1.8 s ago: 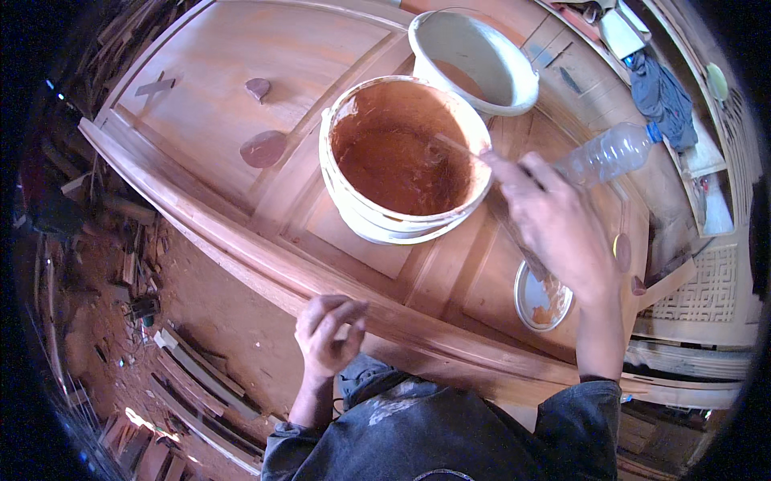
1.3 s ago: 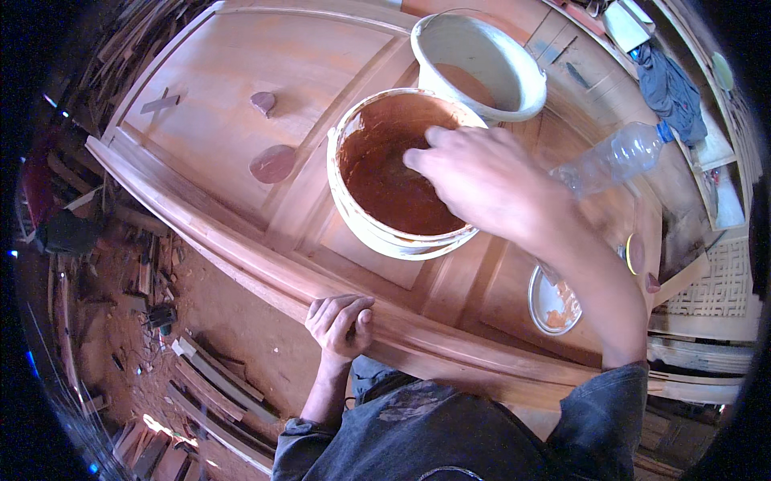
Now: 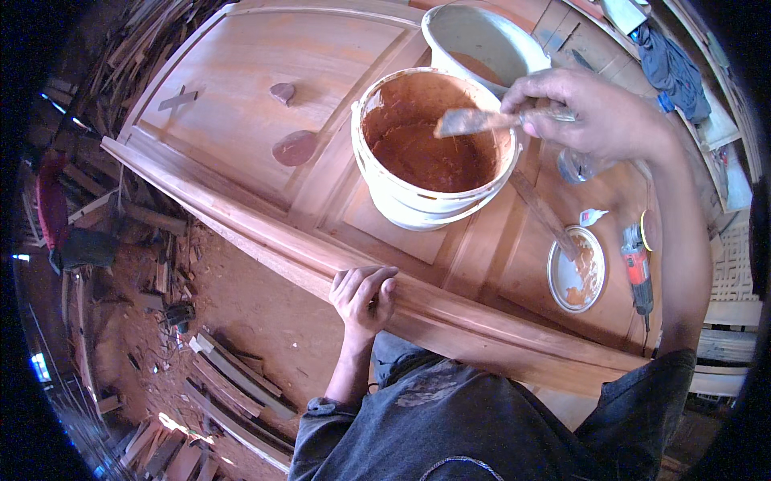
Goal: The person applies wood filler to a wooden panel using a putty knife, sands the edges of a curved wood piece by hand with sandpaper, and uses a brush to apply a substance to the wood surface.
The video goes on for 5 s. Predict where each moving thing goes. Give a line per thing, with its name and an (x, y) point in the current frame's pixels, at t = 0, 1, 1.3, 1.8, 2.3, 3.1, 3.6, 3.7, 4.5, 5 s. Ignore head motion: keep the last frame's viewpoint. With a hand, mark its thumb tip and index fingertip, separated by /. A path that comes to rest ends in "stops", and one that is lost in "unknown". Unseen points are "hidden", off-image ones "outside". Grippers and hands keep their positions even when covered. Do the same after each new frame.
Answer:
putty knife with wooden handle: (496, 120) (486, 132) (487, 135) (488, 141) (504, 147) (505, 154) (495, 151) (493, 151) (476, 146) (498, 165)
left hand: (393, 274)/(390, 270) (390, 274)/(389, 267) (386, 272)/(387, 267) (387, 272)/(389, 268) (383, 271)/(385, 268) (376, 263)/(378, 260) (371, 257)/(363, 248) (378, 260)/(372, 253) (467, 313)/(469, 282) (480, 316)/(482, 288)
right hand: (531, 130)/(510, 116) (529, 139)/(526, 143) (468, 127)/(472, 127) (498, 136)/(511, 135) (545, 148)/(547, 147) (530, 194)/(538, 165) (485, 171)/(482, 158) (490, 172)/(480, 162) (508, 180)/(506, 168) (529, 195)/(531, 173)

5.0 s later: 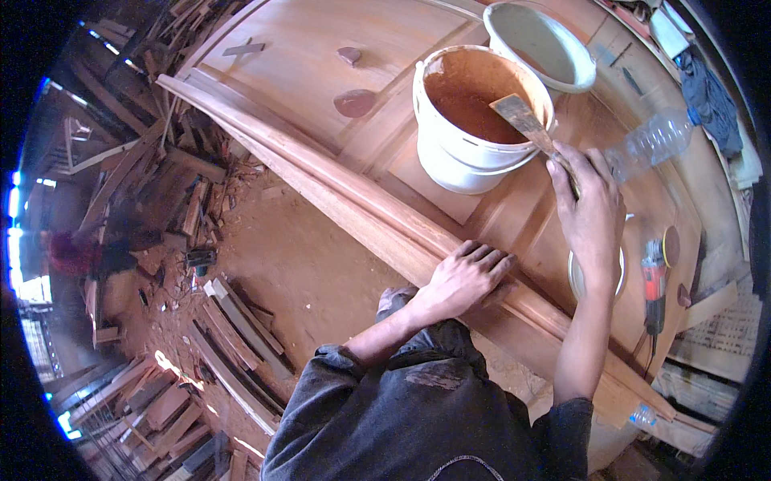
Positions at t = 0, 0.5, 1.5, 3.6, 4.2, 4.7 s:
putty knife with wooden handle: (537, 135) (552, 128) (663, 412) (623, 452) (623, 434) (622, 427)
left hand: (500, 285)/(507, 258) (436, 426)/(441, 376) (440, 250)/(429, 202) (562, 400)/(593, 367) (609, 410)/(632, 383) (593, 416)/(618, 391)
right hand: (562, 164)/(565, 148) (552, 155)/(562, 146) (654, 423)/(657, 410) (616, 457)/(617, 452) (613, 445)/(626, 433) (607, 447)/(627, 427)

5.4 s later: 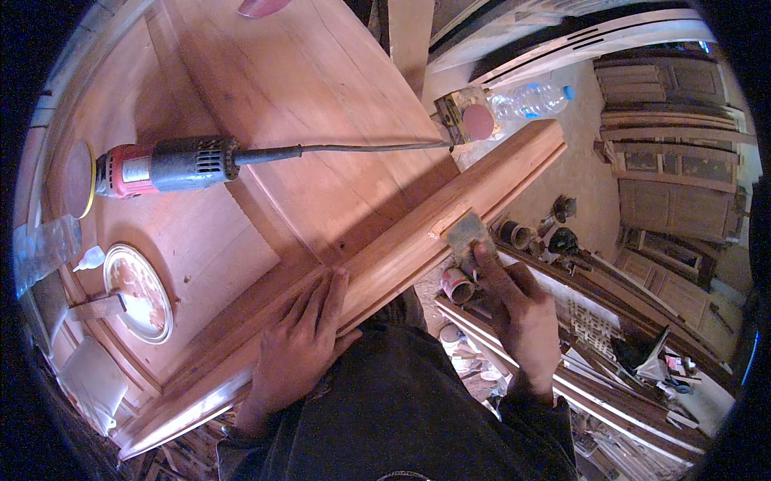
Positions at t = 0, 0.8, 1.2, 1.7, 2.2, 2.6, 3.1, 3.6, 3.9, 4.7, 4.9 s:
putty knife with wooden handle: (473, 247) (484, 234) (448, 252) (542, 175) (464, 243) (530, 195) (459, 249) (535, 173) (455, 248) (517, 202) (521, 213)
left hand: (355, 337)/(335, 271) (354, 335)/(335, 270) (356, 335)/(338, 269) (358, 335)/(342, 269) (355, 334)/(341, 267) (359, 337)/(342, 271) (364, 344)/(347, 280) (364, 348)/(349, 284) stops
right hand: (491, 293)/(482, 244) (506, 278)/(496, 238) (503, 287)/(461, 254) (584, 204)/(547, 177) (514, 275)/(490, 236) (565, 229)/(546, 192) (504, 284)/(473, 243) (557, 205)/(533, 180) (498, 272)/(461, 242) (547, 229)/(528, 206) (543, 218)/(533, 210)

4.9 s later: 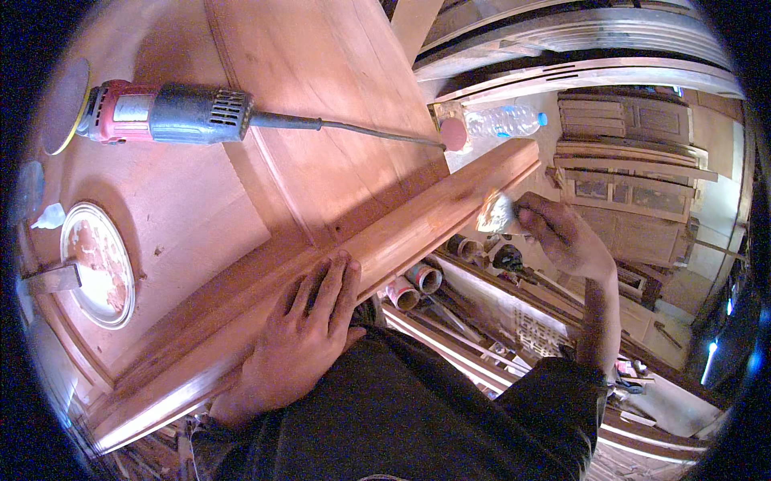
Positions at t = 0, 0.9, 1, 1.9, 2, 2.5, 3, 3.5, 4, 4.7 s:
putty knife with wooden handle: (504, 214) (495, 201) (488, 207) (542, 188) (547, 193) (505, 183) (554, 198) (554, 167) (529, 155) hidden
left hand: (355, 336)/(350, 268) (354, 335)/(351, 269) (354, 334)/(350, 269) (356, 336)/(349, 270) (356, 336)/(348, 268) (352, 334)/(345, 266) (356, 336)/(352, 270) (342, 312)/(306, 238) (452, 251)/(430, 181) (519, 135)/(504, 124)
right hand: (524, 219)/(514, 213) (491, 206)/(492, 198) (489, 207)/(491, 199) (545, 202)/(536, 189) (547, 209)/(541, 185) (512, 207)/(510, 177) (549, 213)/(549, 187) (560, 172)/(554, 157) (543, 167)/(526, 140) (545, 118)/(538, 104)

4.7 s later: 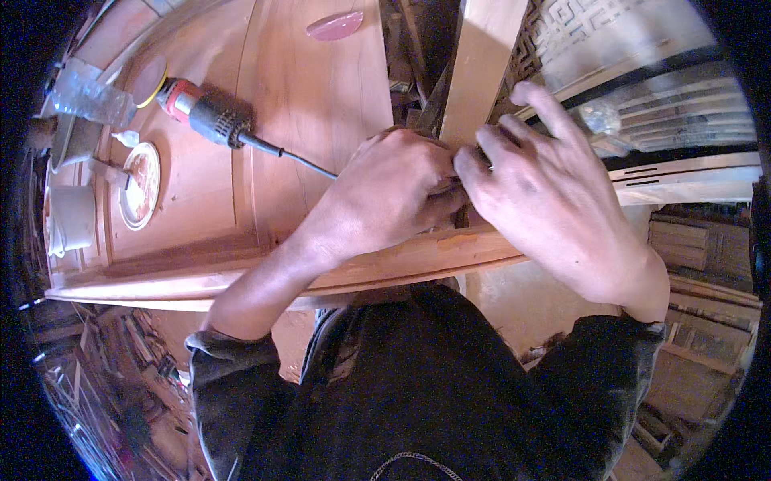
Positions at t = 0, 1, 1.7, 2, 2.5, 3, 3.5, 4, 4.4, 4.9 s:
putty knife with wooden handle: hidden (488, 207) (502, 235) (513, 241) (547, 228) (507, 197) (516, 260) (509, 219) (512, 252) (531, 175)
left hand: (457, 197)/(444, 182) (212, 264)/(192, 235) (214, 254)/(202, 237) stops
right hand: (499, 179)/(491, 160) (468, 232)/(457, 226) (473, 249)/(465, 242) (484, 252)/(468, 243) (499, 248)/(489, 242) (479, 225)/(470, 221) (484, 261)/(471, 253) (481, 235)/(468, 230) (476, 254)/(461, 253) (515, 188)/(508, 186)

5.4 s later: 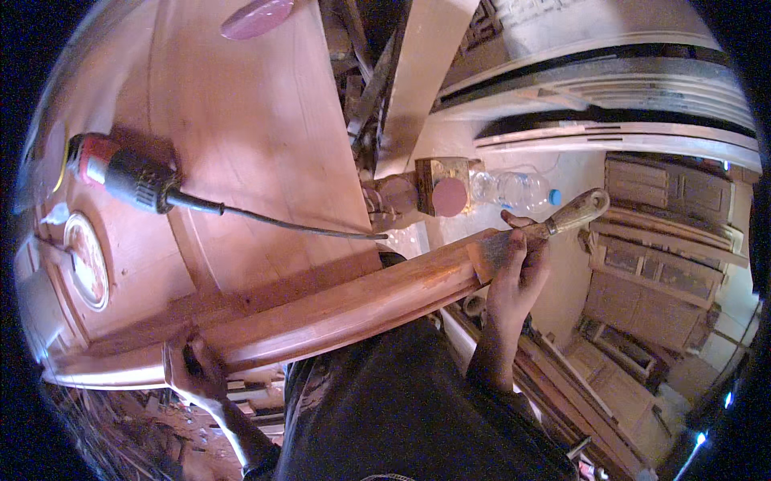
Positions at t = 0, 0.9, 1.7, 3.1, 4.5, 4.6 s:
putty knife with wooden handle: (535, 233) (545, 257) (522, 277) (488, 229) (549, 305) (552, 310)
left hand: (191, 336)/(186, 327) (206, 350)/(206, 348) (205, 347)/(201, 343) (226, 365)/(217, 353) (215, 346)/(204, 337) (214, 346)/(203, 337)
right hand: (519, 234)/(511, 224) (531, 252)/(529, 241) (502, 270)/(499, 263) (478, 237)/(470, 231) (544, 303)/(542, 287) (551, 304)/(549, 288)

